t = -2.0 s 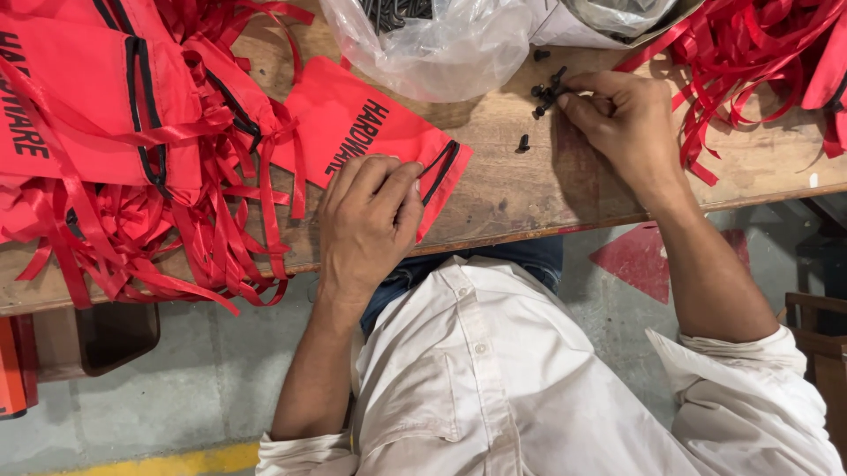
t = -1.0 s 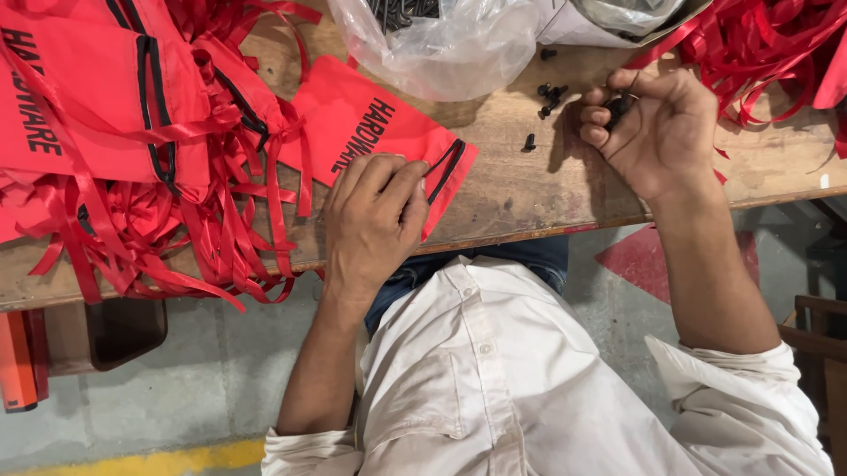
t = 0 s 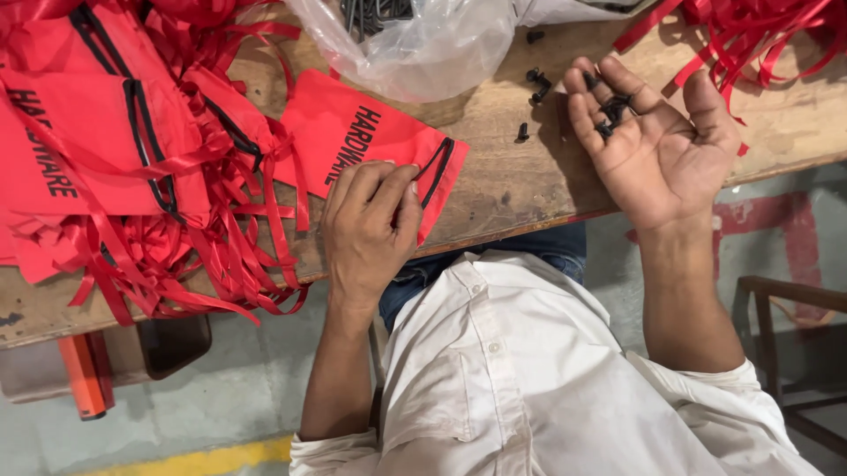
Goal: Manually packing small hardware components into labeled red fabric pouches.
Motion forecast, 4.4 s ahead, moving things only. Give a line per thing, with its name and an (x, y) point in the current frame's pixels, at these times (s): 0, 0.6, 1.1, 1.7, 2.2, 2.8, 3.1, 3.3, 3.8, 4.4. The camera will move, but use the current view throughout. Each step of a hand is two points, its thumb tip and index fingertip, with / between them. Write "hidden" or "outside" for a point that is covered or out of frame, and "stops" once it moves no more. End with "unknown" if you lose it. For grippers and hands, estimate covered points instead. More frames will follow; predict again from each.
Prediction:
handful of small black screws: (609, 111) (602, 130) (599, 134) (601, 136) (597, 137) (463, 197) (437, 191) (424, 178) hidden hidden
left hand: (411, 189)/(413, 169) (412, 183)/(414, 163) (411, 184)/(415, 164) (412, 186)/(414, 166) (409, 186)/(411, 168) (386, 182)/(382, 166) (406, 182)/(403, 165) (366, 171)/(361, 151) (363, 171)/(361, 147) (357, 219)/(354, 195)
right hand: (695, 80)/(606, 72) (635, 151)/(596, 82) (604, 166)/(589, 89) (604, 151)/(589, 93) (658, 106)/(587, 97) (513, 130)/(431, 161) (495, 109)/(413, 146) (494, 91)/(382, 137) (484, 63)/(347, 104) (430, 217)/(409, 196)

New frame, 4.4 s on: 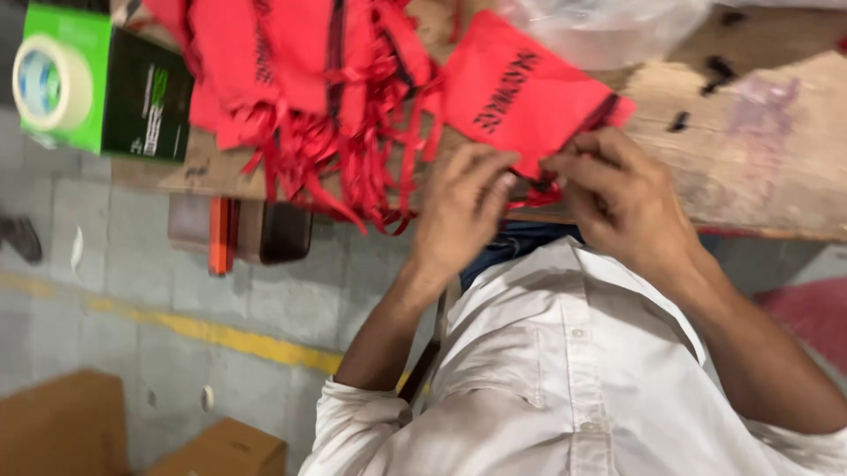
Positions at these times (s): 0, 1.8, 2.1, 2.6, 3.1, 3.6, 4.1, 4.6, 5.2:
red HARDWARE drawstring pouch: (527, 99) (614, 62) (563, 112) (735, 128) outside outside outside hidden hidden
red HARDWARE drawstring pouch: (281, 53) (281, 53) (281, 53) (281, 53) (281, 53) (281, 53) (281, 53) (281, 53) (278, 21)
left hand: (502, 163)/(507, 141) (540, 245)/(564, 231) (522, 208)/(525, 196) (521, 246)/(524, 238) (567, 239)/(573, 227) (568, 236)/(574, 221) (533, 431)/(537, 441) (502, 441)/(509, 412) (338, 40)/(312, 24)
right hand: (572, 178)/(558, 154) (612, 97)/(608, 76) (587, 175)/(583, 95) outside unknown

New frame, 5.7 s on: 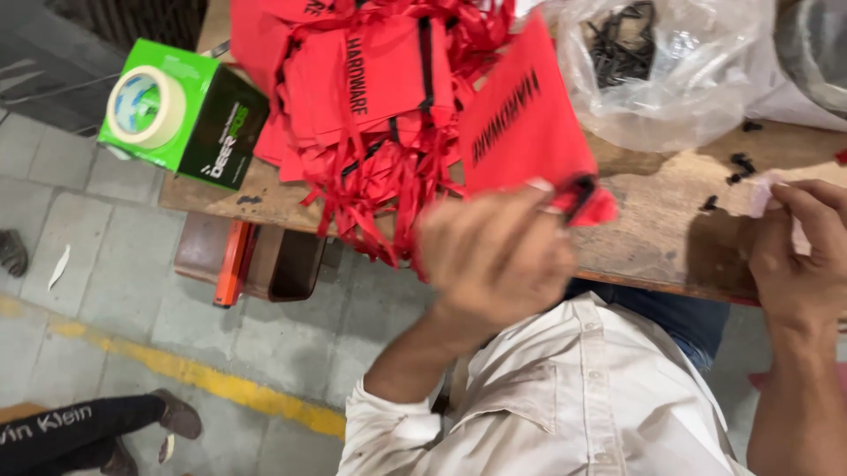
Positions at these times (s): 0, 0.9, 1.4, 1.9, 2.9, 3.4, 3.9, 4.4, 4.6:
red HARDWARE drawstring pouch: (527, 130) (517, 193) (524, 181) (592, 159) (643, 217) stops
red HARDWARE drawstring pouch: (371, 73) (343, 79) (452, 73) (545, 184) (586, 169) (568, 162) stops
left hand: (532, 227)/(529, 215) (613, 257)/(593, 202) (622, 254)/(607, 196) (641, 294)/(629, 244) (623, 255)/(630, 231) (609, 233)/(603, 213) (601, 213)/(601, 201) stops
right hand: (786, 209)/(777, 202) (415, 68)/(432, 39) (561, 8)/(567, 28) (600, 222)/(587, 192) (619, 196)/(607, 191) (657, 172)/(654, 155) unknown

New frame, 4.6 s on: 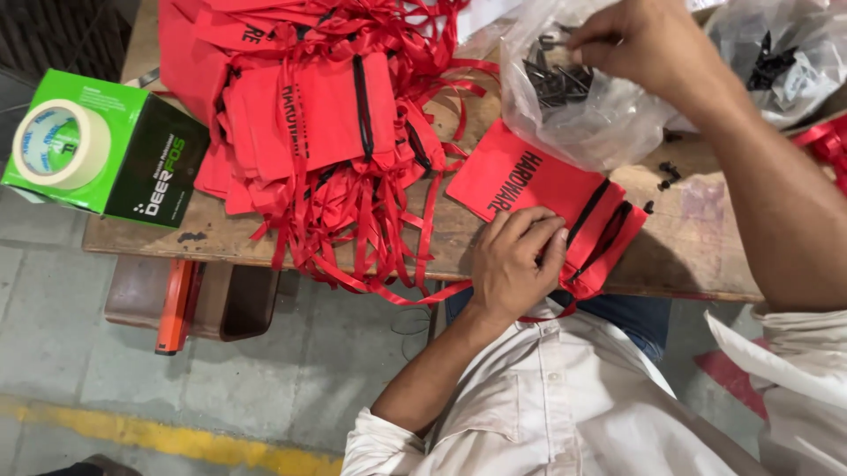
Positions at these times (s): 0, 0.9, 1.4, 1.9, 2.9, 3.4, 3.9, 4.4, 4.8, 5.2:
red HARDWARE drawstring pouch: (529, 188) (529, 188) (529, 188) (529, 188) (529, 188) (529, 188) (523, 181) (534, 177) (523, 174) (519, 172)
black L-shaped hex key: hidden (560, 155) (557, 194) (562, 201) (697, 165) (705, 165) stops
black L-shaped hex key: hidden (561, 163) (558, 196) (560, 202) (658, 239) (606, 202) (582, 204) (573, 194) hidden hidden
black L-shaped hex key: hidden (561, 160) (554, 196) (556, 204) (641, 240) (556, 213) (556, 215) (527, 199) (525, 199) (564, 213)
left hand: (563, 232)/(562, 220) (570, 202)/(574, 175) (541, 205)/(554, 192) (538, 208)/(554, 202) (644, 241)/(647, 222) (569, 214)/(543, 196) (551, 217)/(543, 203) (537, 203)/(529, 199) (532, 201)/(530, 202) (558, 225)/(552, 180)
right hand: (582, 59)/(576, 43) (593, 182)/(586, 157) (601, 196)/(589, 182) (605, 195)/(594, 181) (736, 190)/(741, 175) (643, 213)/(648, 208) (604, 225)/(602, 207) (611, 234)/(601, 198) (580, 223)/(569, 194) (620, 240)/(622, 216)

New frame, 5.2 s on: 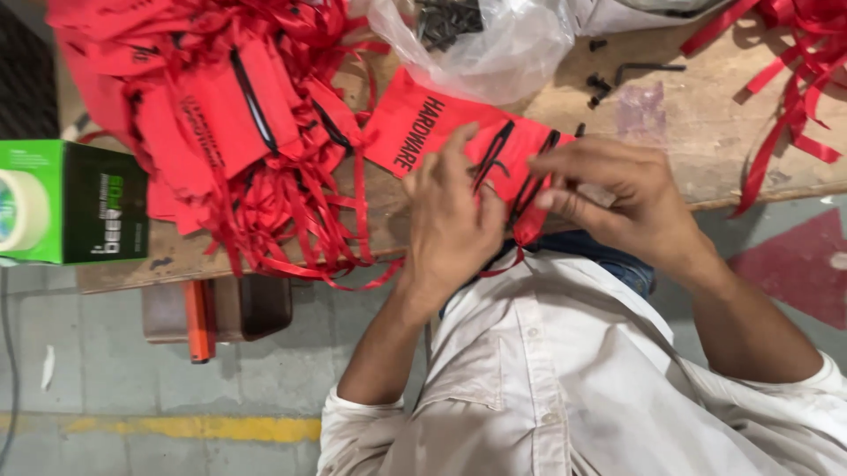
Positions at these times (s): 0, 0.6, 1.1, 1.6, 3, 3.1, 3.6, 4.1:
red HARDWARE drawstring pouch: (523, 175) (528, 166) (536, 157) (532, 162) (542, 180) stops
handful of small black screws: (597, 89) (597, 89) (597, 89) (597, 89) (506, 205) (493, 206) (486, 206) hidden
black L-shaped hex key: (492, 168) (570, 179) (530, 168) hidden hidden hidden hidden hidden
left hand: (491, 182)/(469, 137) (517, 186)/(509, 177) (513, 183)/(502, 175) (509, 183)/(499, 176) (452, 180)/(511, 150) (444, 181)/(503, 150) (434, 187)/(489, 154) unknown
right hand: (554, 183)/(548, 158) (608, 189)/(602, 175) (560, 196)/(539, 166) (587, 141)/(593, 130) (636, 82)/(616, 68) (637, 73)/(616, 58) (630, 78)/(613, 71) (604, 112)/(599, 99)

